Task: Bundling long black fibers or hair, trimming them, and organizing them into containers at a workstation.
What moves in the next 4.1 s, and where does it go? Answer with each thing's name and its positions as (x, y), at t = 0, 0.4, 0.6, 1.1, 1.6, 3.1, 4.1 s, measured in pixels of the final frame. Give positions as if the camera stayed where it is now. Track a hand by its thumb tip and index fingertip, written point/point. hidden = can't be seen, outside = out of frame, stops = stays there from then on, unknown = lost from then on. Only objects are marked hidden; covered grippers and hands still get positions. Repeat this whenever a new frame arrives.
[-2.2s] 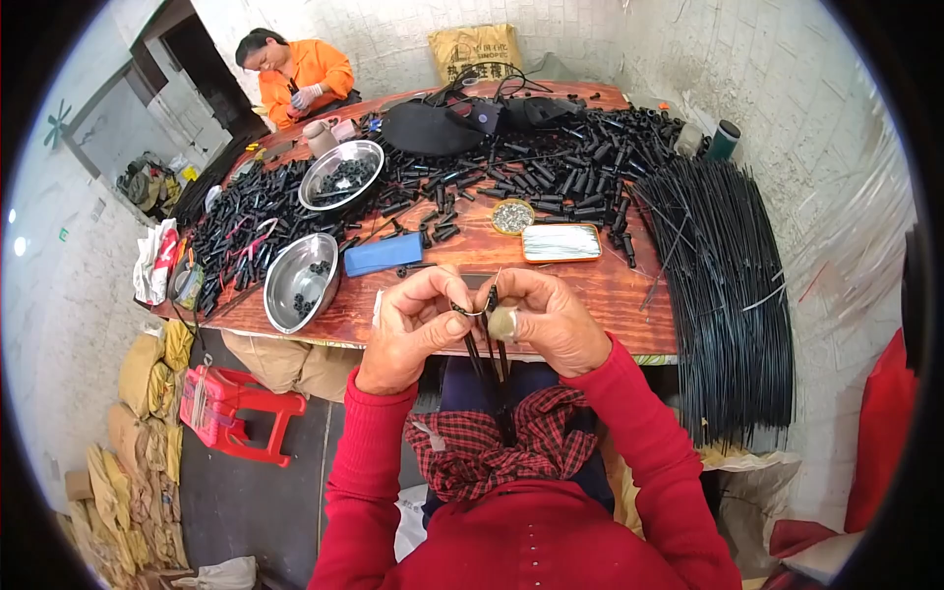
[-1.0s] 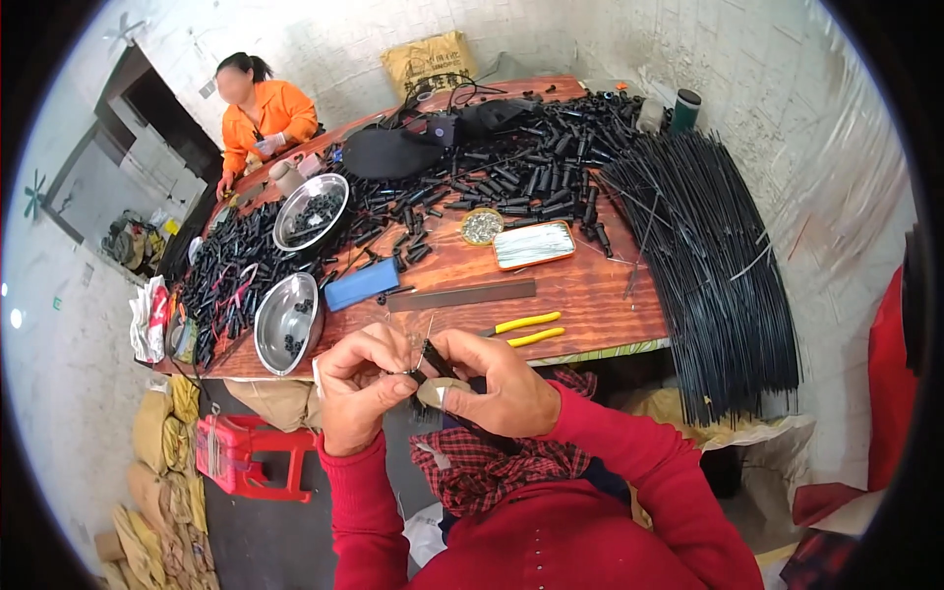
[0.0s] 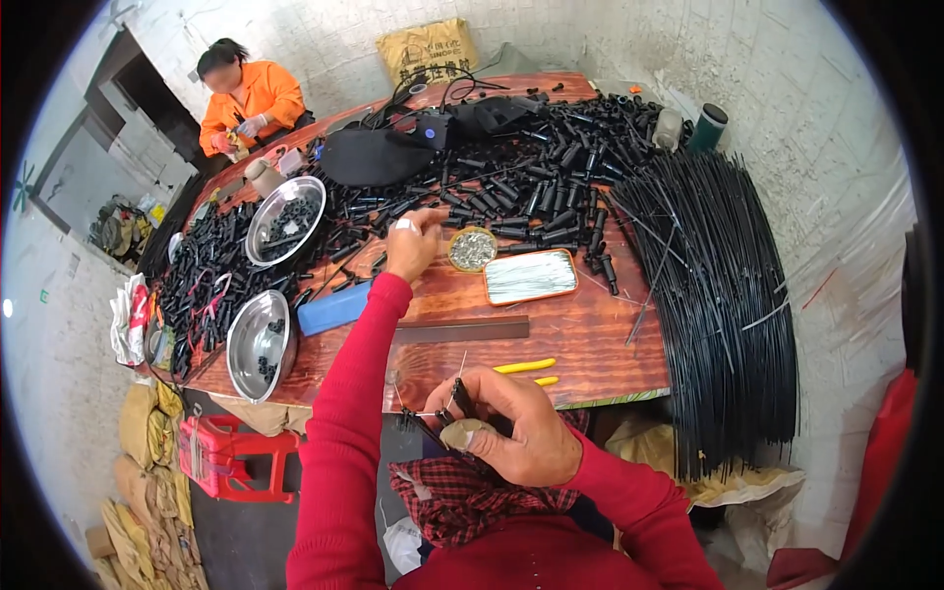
wired bundle of black ribs: (454, 419) (466, 408) (474, 405) (476, 410) (485, 401) (434, 456) (423, 454)
left hand: (439, 225)/(442, 216) (456, 214)/(448, 211) (448, 211)/(450, 205) (484, 219)/(470, 212) (466, 203)/(458, 202) (370, 392)/(397, 375) (379, 403)/(396, 386)
right hand: (445, 436)/(440, 406) (458, 427)/(475, 410) (464, 424)/(471, 403) (463, 431)/(463, 404) (481, 415)/(475, 388) (422, 438)/(421, 409) (412, 440)/(418, 414)

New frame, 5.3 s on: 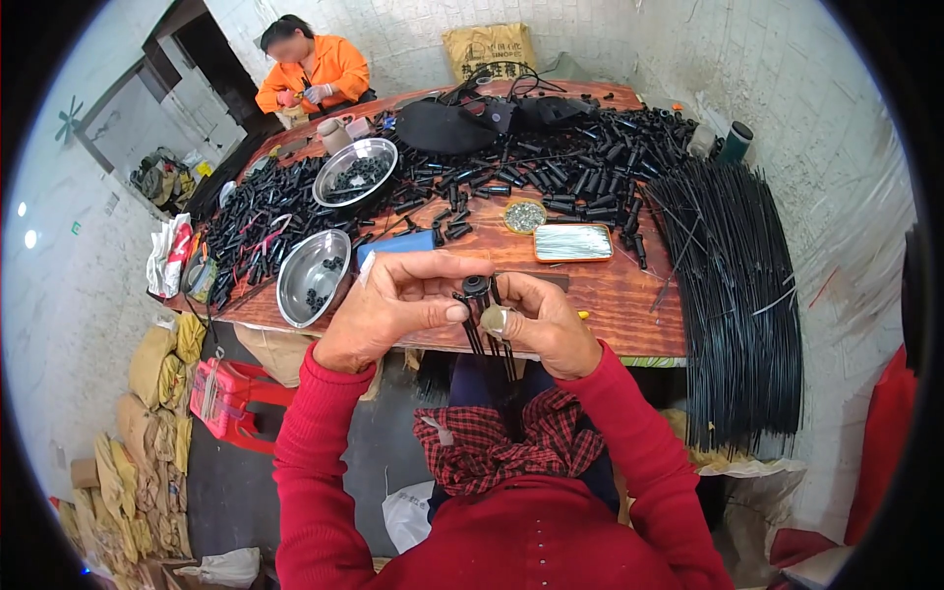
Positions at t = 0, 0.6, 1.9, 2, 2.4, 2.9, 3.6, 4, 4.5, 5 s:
wired bundle of black ribs: (490, 342) (490, 345) (505, 334) (501, 340) (486, 338) (471, 336) (464, 337) (475, 332) (483, 331) (485, 333)
black plastic hub sleeve: (475, 288) (475, 295) (485, 267) (475, 272) (456, 270) (443, 275) (432, 275) (441, 269) (457, 267) (456, 265)
left hand: (472, 321)/(486, 268) (470, 321)/(485, 272) (479, 292)/(479, 254) (479, 293)/(475, 259) (462, 292)/(461, 258) (443, 287)/(446, 254) (446, 283)/(452, 256) (451, 278)/(466, 229) (466, 278)/(480, 240) (470, 278)/(479, 246)
right hand: (485, 317)/(472, 303) (486, 321)/(477, 306) (493, 298)/(490, 285) (481, 299)/(483, 292) (471, 300)/(474, 293) (472, 307)/(482, 313) (457, 311)/(475, 318) (481, 290)/(490, 252) (484, 288)/(494, 268) (486, 288)/(504, 285)

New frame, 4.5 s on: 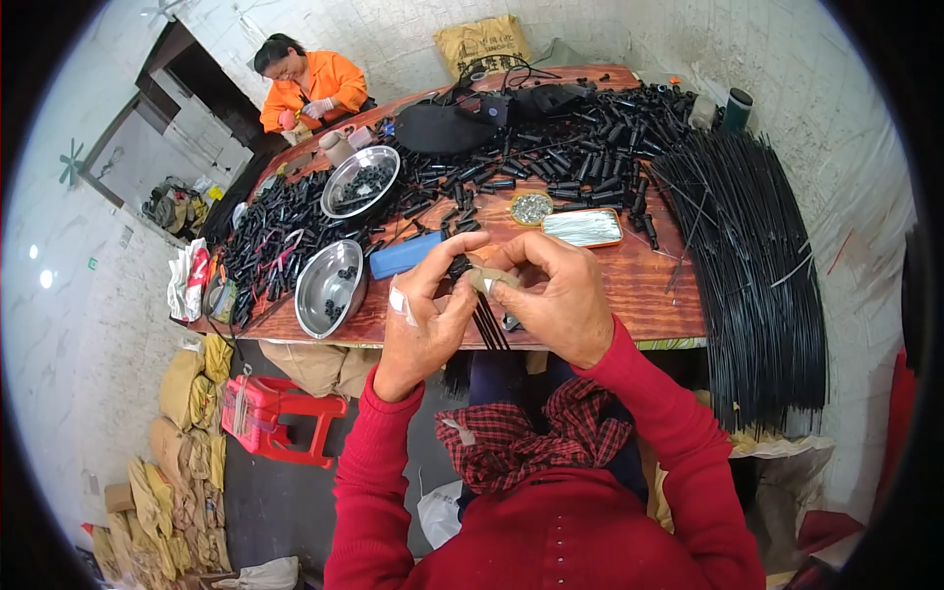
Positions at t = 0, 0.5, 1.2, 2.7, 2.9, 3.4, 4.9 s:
wired bundle of black ribs: (490, 327) (491, 329) (498, 328) (491, 335) (482, 338) (484, 342) (488, 366)
black plastic hub sleeve: (459, 267) (457, 265) (468, 266) (460, 264) (449, 275) (441, 266) (459, 293)
yellow-handled cutting pliers: (512, 322) (512, 322) (512, 322) (512, 322) (512, 322) (540, 313) (255, 456)
left hand: (468, 277)/(479, 237) (472, 276)/(478, 244) (486, 275)/(488, 242) (451, 272)/(484, 276) (436, 286)/(472, 293) (424, 276)/(462, 273) (477, 301)/(497, 271)
right hand: (488, 285)/(496, 264) (487, 285)/(503, 280) (505, 269)/(505, 266) (564, 321)/(570, 298) (565, 331)/(566, 312) (562, 331)/(569, 314) (569, 330)/(579, 300)

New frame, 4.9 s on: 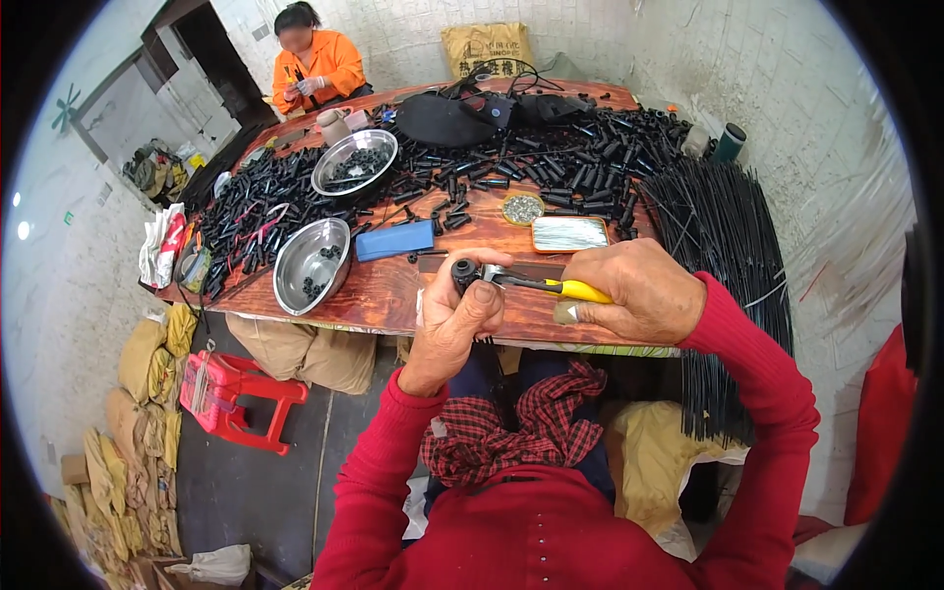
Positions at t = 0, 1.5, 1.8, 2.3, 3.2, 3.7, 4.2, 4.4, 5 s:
wired bundle of black ribs: (487, 348) (493, 352) (488, 345) (513, 363) (509, 355) (510, 358) (499, 354) (462, 333) (456, 300)
black plastic hub sleeve: (465, 273) (483, 279) (471, 270) (511, 286) (508, 274) (506, 279) (486, 279) (415, 258) (411, 240)
yellow-handled cutting pliers: (549, 285) (583, 277) (585, 241) (634, 290) (596, 284) (598, 272) (607, 278) (593, 312) (514, 183)
left hand: (485, 282)/(503, 258) (488, 291)/(517, 252) (485, 283)/(508, 244) (522, 302)/(543, 261) (525, 287)/(540, 247) (519, 293)/(545, 255) (481, 293)/(517, 250) (403, 261)/(444, 224) (407, 245)/(441, 222)
right hand: (566, 320)/(577, 293) (608, 308)/(602, 353) (592, 325)/(601, 289) (630, 317)/(614, 384) (625, 313)/(598, 288) (621, 325)/(600, 325) (589, 352)/(594, 376) (581, 358)/(580, 368) (538, 214)/(546, 210)

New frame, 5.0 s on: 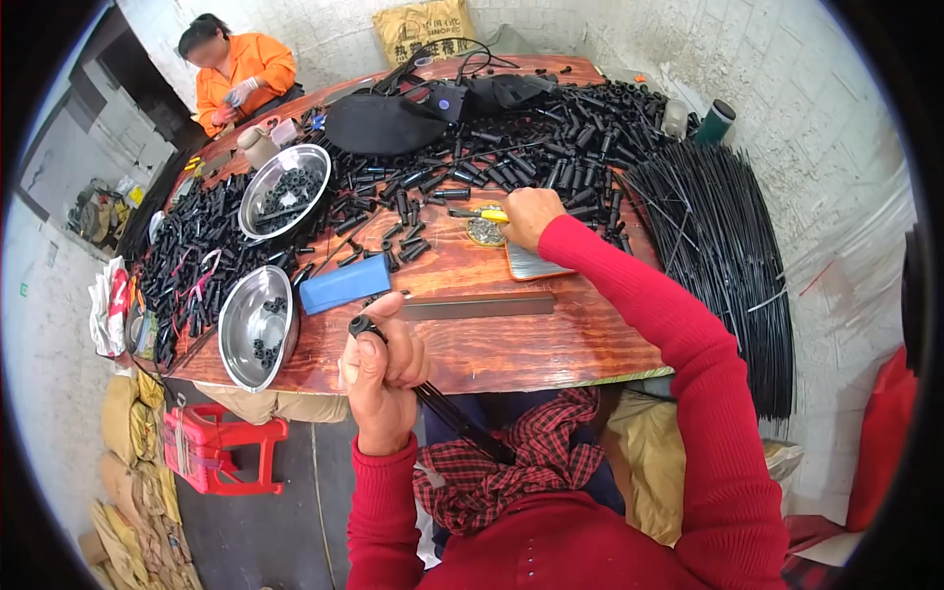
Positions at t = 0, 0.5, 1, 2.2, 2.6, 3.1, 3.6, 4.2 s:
wired bundle of black ribs: (438, 401) (433, 393) (438, 390) (474, 441) (490, 457) (498, 458) (505, 457) (511, 454)
black plastic hub sleeve: (363, 329) (362, 320) (367, 316) (429, 355) (444, 375) (449, 370) (456, 365) (475, 364)
yellow-handled cutting pliers: (488, 215) (487, 208) (501, 198) (523, 279) (536, 324) (570, 311) (562, 338) (554, 316)
left hand: (360, 342)/(398, 292) (372, 330)/(398, 293) (378, 326)/(402, 292) (473, 363)/(470, 327) (498, 379)/(491, 361) (493, 366)/(495, 359) (501, 366)/(501, 354) (474, 385)/(496, 308)
right hand: (509, 224)/(517, 217) (503, 223)/(501, 207) (500, 219)/(508, 208) (517, 327)/(500, 331) (519, 385)/(508, 369) (529, 361)/(530, 351) (534, 361)/(536, 346) (520, 346)/(505, 353)

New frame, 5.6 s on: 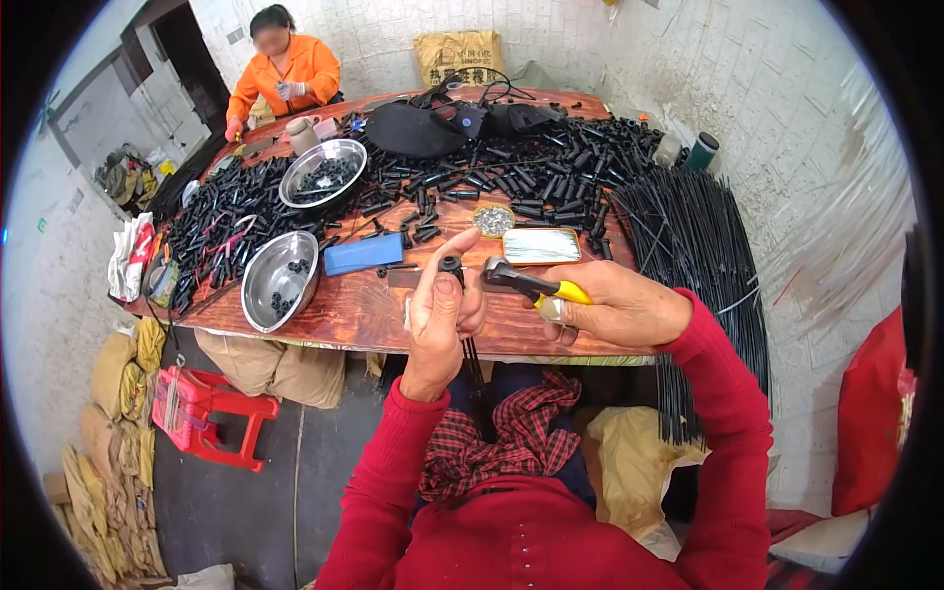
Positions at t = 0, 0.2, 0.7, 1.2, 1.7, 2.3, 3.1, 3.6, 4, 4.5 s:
wired bundle of black ribs: (470, 354) (474, 358) (480, 362) (469, 361) (472, 365) (457, 357) (455, 331) (220, 351) (371, 411) (399, 415)
black plastic hub sleeve: (450, 268) (457, 270) (463, 270) (446, 268) (447, 271) (434, 266) (446, 252) (90, 325) (417, 347) hidden
yellow-handled cutting pliers: (543, 291) (541, 289) (545, 285) (528, 283) (529, 281) (515, 262) (543, 289) (524, 317) (524, 313) (529, 320)
left hand: (446, 273)/(471, 233) (454, 278)/(483, 248) (467, 276)/(488, 249) (451, 271)/(476, 248) (453, 274)/(475, 251) (422, 267)/(463, 248) (455, 314)/(464, 287) (279, 365)/(294, 343) (360, 445)/(373, 435) (411, 407)/(412, 410)
right hand: (547, 309)/(545, 320) (552, 306)/(547, 306) (550, 301)/(554, 290) (531, 300)/(540, 304) (532, 306)/(544, 313) (533, 281)/(524, 264) (542, 310)/(548, 295) (540, 326)/(529, 297) (540, 322)/(529, 293) (542, 331)/(537, 300)

